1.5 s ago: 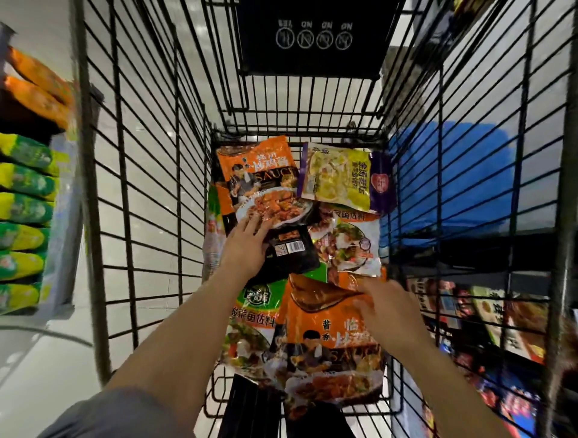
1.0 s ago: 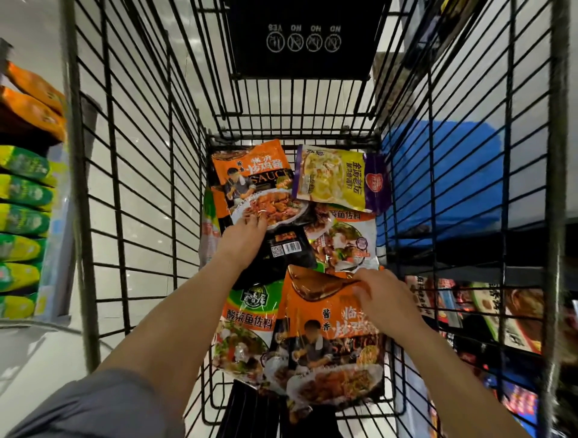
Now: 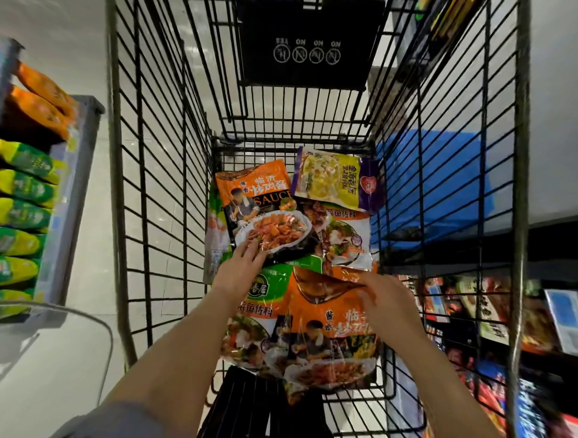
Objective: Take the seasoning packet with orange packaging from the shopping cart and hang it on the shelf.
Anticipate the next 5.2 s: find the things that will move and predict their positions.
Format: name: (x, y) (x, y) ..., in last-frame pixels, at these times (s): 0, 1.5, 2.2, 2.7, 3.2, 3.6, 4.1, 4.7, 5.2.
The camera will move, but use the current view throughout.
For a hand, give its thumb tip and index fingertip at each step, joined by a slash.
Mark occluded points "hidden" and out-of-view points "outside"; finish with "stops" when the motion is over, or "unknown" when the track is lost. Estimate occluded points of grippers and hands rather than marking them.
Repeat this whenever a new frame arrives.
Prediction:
orange and black sauce packet: (329, 332) (333, 390) (346, 421) (340, 345) (339, 317) (341, 321) (336, 353) outside hidden
orange and black sauce packet: (266, 211) (278, 231) (305, 273) (291, 265) (295, 257) (292, 257) (303, 298) (288, 397) outside
left hand: (240, 274)/(264, 243) (278, 283)/(279, 272) (245, 262)/(251, 263) (288, 244)/(277, 223) (307, 207)/(288, 184) (296, 209)/(293, 200) (313, 274)/(309, 256) (276, 365)/(296, 353) unknown
right hand: (358, 288)/(355, 287) (390, 379)/(381, 383) (398, 407)/(382, 407) (371, 307)/(368, 306) (368, 299)/(364, 278) (366, 289)/(362, 283) (364, 321)/(366, 320) (399, 434)/(391, 418) unknown

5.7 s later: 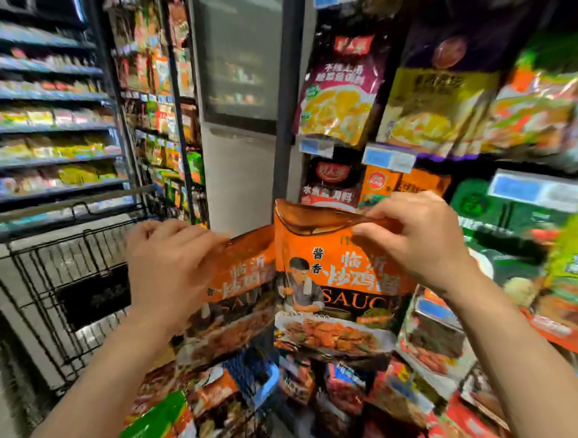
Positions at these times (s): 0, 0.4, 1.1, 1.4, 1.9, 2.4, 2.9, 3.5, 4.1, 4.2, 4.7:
orange and black sauce packet: (338, 284) outside hidden hidden hidden hidden hidden outside outside outside outside
orange and black sauce packet: (233, 296) (437, 320) outside outside outside outside outside outside outside outside outside
left hand: (219, 239)/(225, 237) (438, 212)/(449, 203) outside outside unknown
right hand: (352, 225)/(365, 224) outside unknown

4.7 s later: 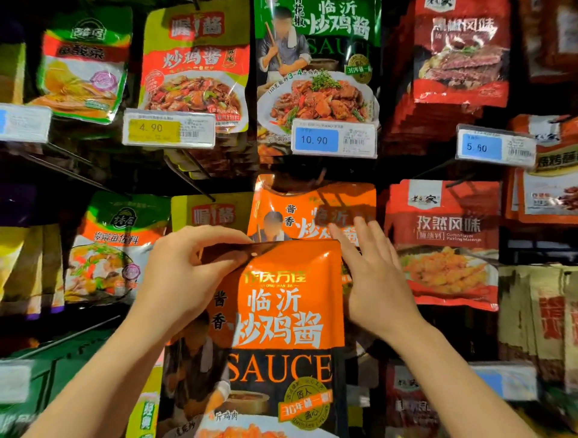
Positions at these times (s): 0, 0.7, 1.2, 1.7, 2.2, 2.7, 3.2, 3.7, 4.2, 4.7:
orange and black sauce packet: (314, 226) (312, 207) hidden hidden hidden hidden hidden hidden hidden hidden
orange and black sauce packet: (257, 363) (288, 349) (325, 297) (356, 292) (330, 266) (331, 265) (323, 274) (316, 266) (312, 260) (312, 260)
left hand: (244, 250)/(256, 235) (279, 225)/(297, 216) (307, 173)/(321, 158) (315, 183)/(311, 165) (289, 158)/(257, 140) (287, 157)/(276, 146) (284, 181)/(281, 174) (309, 275)/(307, 235) (314, 321)/(313, 275) outside
right hand: (346, 280)/(334, 219) (347, 243)/(349, 210) (368, 189)/(391, 153) (377, 182)/(374, 171) (361, 170)/(397, 151) (352, 169)/(384, 138) (351, 190)/(371, 170) (307, 276)/(312, 235) (317, 307)/(318, 268) outside/(155, 436)

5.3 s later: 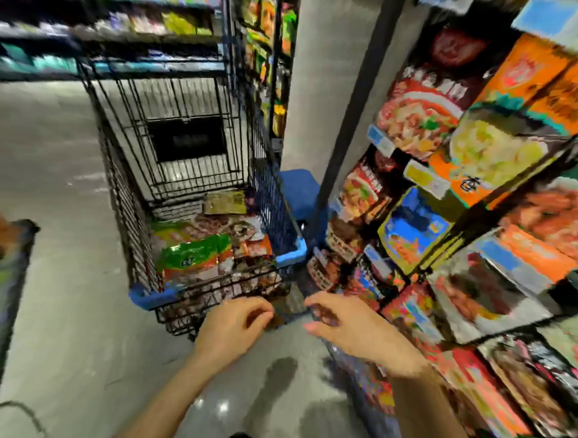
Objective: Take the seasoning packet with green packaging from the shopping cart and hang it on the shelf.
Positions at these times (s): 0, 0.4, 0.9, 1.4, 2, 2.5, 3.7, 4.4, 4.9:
green and white fish seasoning packet: (188, 264) (188, 264) (187, 264) (188, 270) (189, 265) (198, 264) (206, 231) (260, 121) (361, 154)
green and white fish seasoning packet: (219, 257) (219, 257) (216, 260) (217, 269) (215, 266) (206, 260) (221, 231) (301, 139) (488, 204)
left hand: (273, 312)/(277, 314) (176, 263)/(173, 256) (169, 254)/(147, 242) (166, 259)/(146, 246) (165, 259)/(146, 246) (171, 257)/(159, 241) (196, 215)/(199, 221) (269, 81)/(268, 88) (361, 87)/(363, 81)
right hand: (302, 325)/(300, 303) (211, 258)/(220, 250) (198, 242)/(204, 235) (196, 243)/(207, 238) (205, 242)/(210, 244) (215, 248)/(214, 255) (232, 210)/(227, 211) (322, 115)/(319, 109) (552, 118)/(567, 115)

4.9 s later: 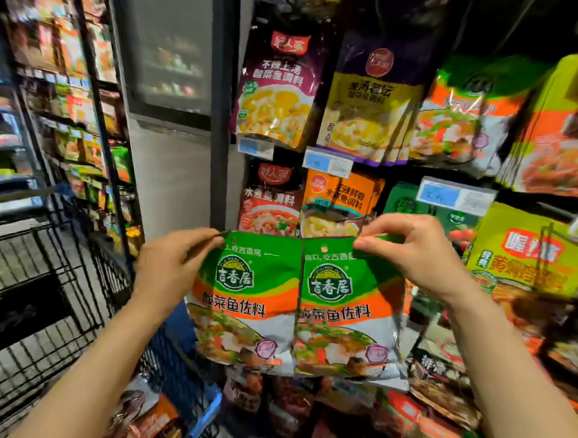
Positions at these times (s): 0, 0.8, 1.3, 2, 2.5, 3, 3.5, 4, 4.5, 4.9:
green and white fish seasoning packet: (244, 303) (359, 224) (340, 138) (420, 124) (437, 129) (445, 121) (502, 95) (506, 79) (506, 78) (498, 89)
green and white fish seasoning packet: (350, 309) (543, 258) (495, 121) (502, 85) (512, 43) (554, 3) hidden hidden hidden hidden
left hand: (220, 242)/(219, 234) (362, 151)/(355, 146) (346, 49)/(342, 52) (433, 39)/(423, 44) (459, 48)/(451, 51) (483, 17)/(469, 26) outside outside outside outside
right hand: (352, 242)/(359, 242) outside outside outside outside outside (576, 53)/outside outside outside (574, 40)/outside

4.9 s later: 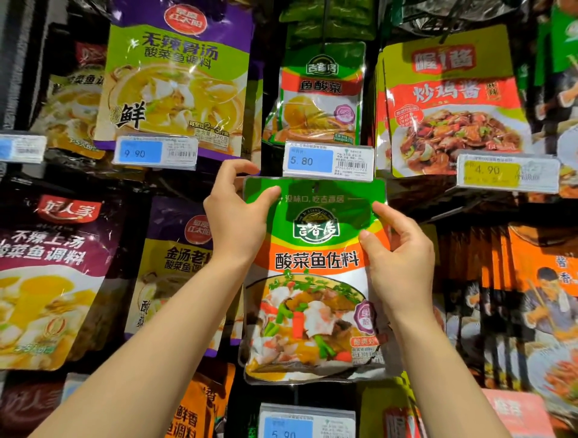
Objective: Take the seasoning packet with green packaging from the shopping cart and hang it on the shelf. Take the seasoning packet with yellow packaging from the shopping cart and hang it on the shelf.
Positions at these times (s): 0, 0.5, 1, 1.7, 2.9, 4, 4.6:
left hand: (278, 184)/(259, 171) (304, 277)/(296, 238) (278, 331)/(277, 290) unknown
right hand: (362, 229)/(372, 201) (309, 295)/(324, 248) (303, 319)/(310, 276) unknown

